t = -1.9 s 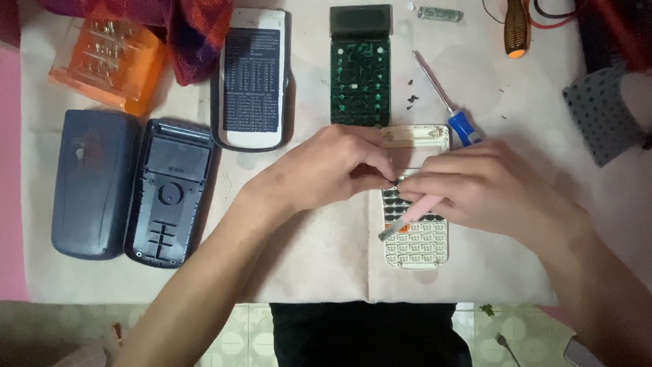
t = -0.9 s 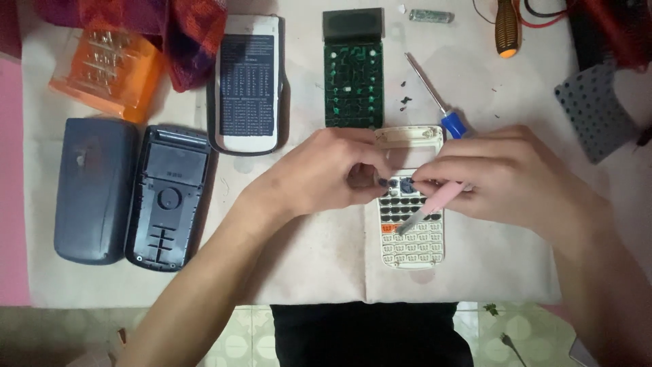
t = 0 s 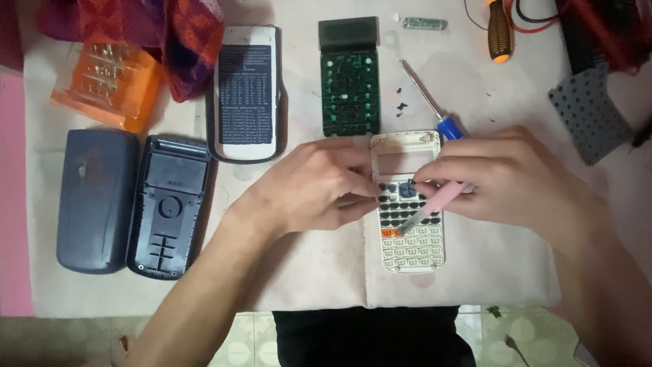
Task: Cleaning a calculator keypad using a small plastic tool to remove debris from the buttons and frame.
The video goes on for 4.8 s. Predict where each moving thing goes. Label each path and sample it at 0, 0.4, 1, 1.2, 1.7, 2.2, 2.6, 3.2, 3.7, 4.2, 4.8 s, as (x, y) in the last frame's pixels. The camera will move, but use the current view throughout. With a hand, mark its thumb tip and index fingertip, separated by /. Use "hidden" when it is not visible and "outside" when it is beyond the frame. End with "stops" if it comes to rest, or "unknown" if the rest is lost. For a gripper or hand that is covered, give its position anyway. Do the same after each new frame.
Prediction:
pink-handled metal scraper tool: (435, 205) (437, 204) (439, 204) (442, 204) (442, 203) (455, 204) (460, 232) (481, 175) (416, 154) (399, 174) (399, 179)
small dark calculator button: (391, 188) (392, 188) (391, 188) (391, 188) (391, 187) (395, 173) (420, 183) (409, 178) (357, 111) (370, 128) (368, 122)
left hand: (377, 203)/(376, 199) (375, 203)/(394, 195) (363, 198)/(381, 199) (367, 194)/(379, 201) (365, 191)/(366, 203) (391, 176)/(393, 170) (412, 197)/(423, 188) (402, 180)/(408, 175) (348, 118)/(367, 107) (365, 135)/(373, 163) (361, 128)/(373, 124)
right hand: (416, 185)/(425, 182) (417, 182)/(430, 184) (421, 182)/(430, 188) (423, 179)/(435, 188) (426, 174)/(436, 182) (432, 178)/(442, 174) (415, 200)/(431, 183) (417, 193)/(440, 167) (415, 173)/(403, 154) (388, 198)/(377, 176) (397, 193)/(380, 177)

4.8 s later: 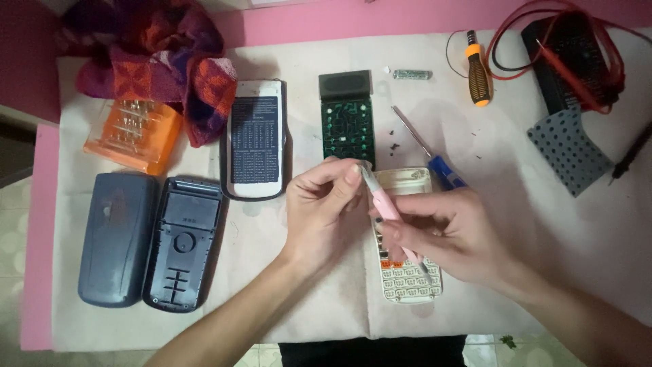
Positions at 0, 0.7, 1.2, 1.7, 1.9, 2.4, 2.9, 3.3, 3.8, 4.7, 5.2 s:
pink-handled metal scraper tool: (390, 214) (392, 215) (425, 193) (456, 267) (445, 269) (449, 258) (463, 249) (448, 238) (421, 243) (423, 255) (426, 256)
small dark calculator button: (361, 165) (365, 172) (340, 159) (393, 204) (398, 205) (403, 200) (406, 199) (396, 199) (385, 219) stops
left hand: (354, 172)/(365, 168) (365, 180)/(366, 176) (333, 166)/(348, 163) (383, 206)/(398, 201) (391, 209)/(405, 205) (397, 210)/(406, 203) (396, 203)/(405, 201) (388, 199)/(389, 214) (364, 168)/(358, 203) (347, 157)/(362, 170) (350, 157)/(363, 175)
right hand: (389, 228)/(374, 213) (393, 228)/(373, 219) (411, 213)/(401, 214) (450, 245)/(415, 204) (417, 209)/(411, 206) (413, 206)/(410, 200) (412, 206)/(419, 196) (401, 203)/(405, 195) (386, 228)/(394, 215) (404, 244)/(406, 240) (417, 242)/(403, 245)

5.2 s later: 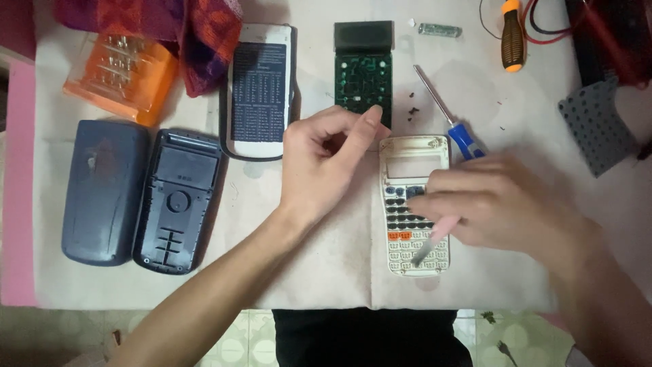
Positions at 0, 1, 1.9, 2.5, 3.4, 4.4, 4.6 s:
pink-handled metal scraper tool: (441, 230) (454, 233) (446, 210) (469, 171) (466, 166) (465, 160) (454, 161)
left hand: (376, 114)/(386, 137) (418, 231)/(427, 183) (424, 238)/(423, 180) (434, 195)/(424, 201) (435, 197)/(440, 202) (454, 216)/(446, 204) (448, 212)/(449, 202)
right hand: (431, 216)/(418, 217) (467, 223)/(442, 209) (457, 198)/(444, 208) (489, 172)/(462, 168) (485, 162)/(459, 151) (476, 157)/(451, 133) (474, 155)/(448, 137)

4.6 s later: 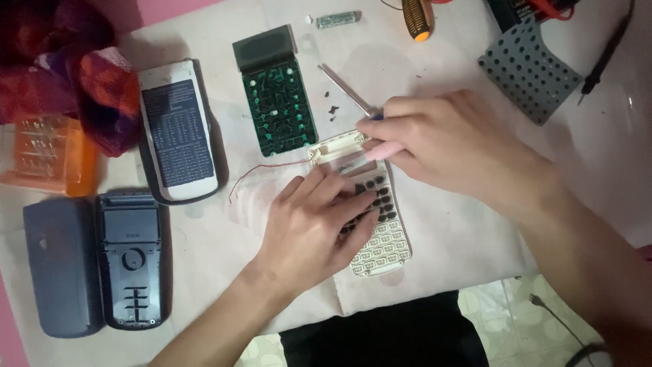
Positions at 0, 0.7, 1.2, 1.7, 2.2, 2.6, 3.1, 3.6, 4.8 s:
pink-handled metal scraper tool: (379, 152) (369, 153) (368, 152) (378, 135) (406, 186) (412, 188) (413, 177) (400, 204) (399, 147)
small dark calculator button: hidden hidden hidden (376, 189) (326, 169) (333, 173) (339, 173) (332, 174) (291, 164)
left hand: (374, 210)/(375, 198) (366, 193)/(370, 192) (368, 192)/(369, 194) (374, 195)/(373, 194) (315, 173)/(324, 182) (326, 179)/(347, 176) (326, 179)/(340, 178) (326, 178)/(346, 184) (281, 170)/(292, 157)
right hand: (396, 141)/(366, 129) (390, 140)/(362, 131) (384, 143)/(362, 134) (380, 138)/(358, 125) (337, 207)/(334, 160) (330, 182)/(335, 164) (330, 181)/(332, 163) (330, 188)/(333, 169) (349, 164)/(382, 97)

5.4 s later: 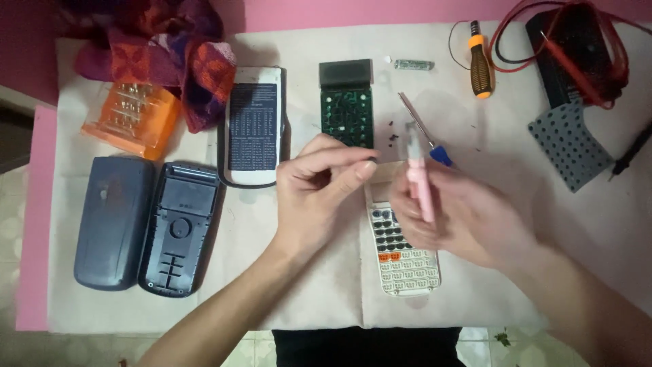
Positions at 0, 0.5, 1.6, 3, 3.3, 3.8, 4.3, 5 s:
pink-handled metal scraper tool: (420, 181) (399, 186) (385, 198) (384, 212) (383, 202) (384, 200) (384, 200) (384, 205)
small dark calculator button: (372, 160) (369, 162) (363, 166) (361, 171) (361, 164) (359, 163) (362, 163) (363, 170)
left hand: (372, 168)/(370, 151) (369, 171)/(366, 153) (359, 171)/(365, 170) (358, 173)/(364, 169) (355, 172)/(357, 167) (353, 170)/(356, 166) (356, 171)/(359, 163) (361, 174)/(361, 168)
right hand: (420, 173)/(403, 193) (409, 191)/(394, 179) (393, 203)/(388, 202) (393, 218)/(391, 224) (391, 208)/(387, 211) (390, 207)/(388, 208) (389, 208)/(387, 210) (390, 213)/(389, 217)

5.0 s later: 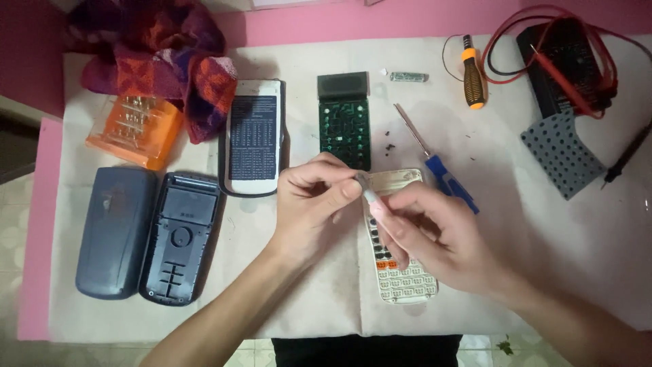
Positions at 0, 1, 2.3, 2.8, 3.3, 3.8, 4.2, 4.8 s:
pink-handled metal scraper tool: (380, 213) (380, 218) (471, 236) (465, 248) (464, 239) (454, 232) (449, 232) (444, 235)
small dark calculator button: (360, 179) (361, 187) (398, 217) (395, 220) (397, 207) (396, 201) stops
left hand: (358, 183)/(357, 177) (359, 196)/(356, 186) (394, 220)/(384, 217) (391, 224)/(385, 223) (389, 210)/(404, 209) (388, 204)/(399, 206) (389, 206)/(396, 200) (391, 207)/(398, 197)
right hand: (385, 221)/(385, 225) (388, 228)/(382, 225) (411, 222)/(403, 205) (412, 228)/(399, 210) (395, 216)/(402, 200) (393, 207)/(398, 191) (396, 206)/(395, 190) (400, 201)/(394, 187)

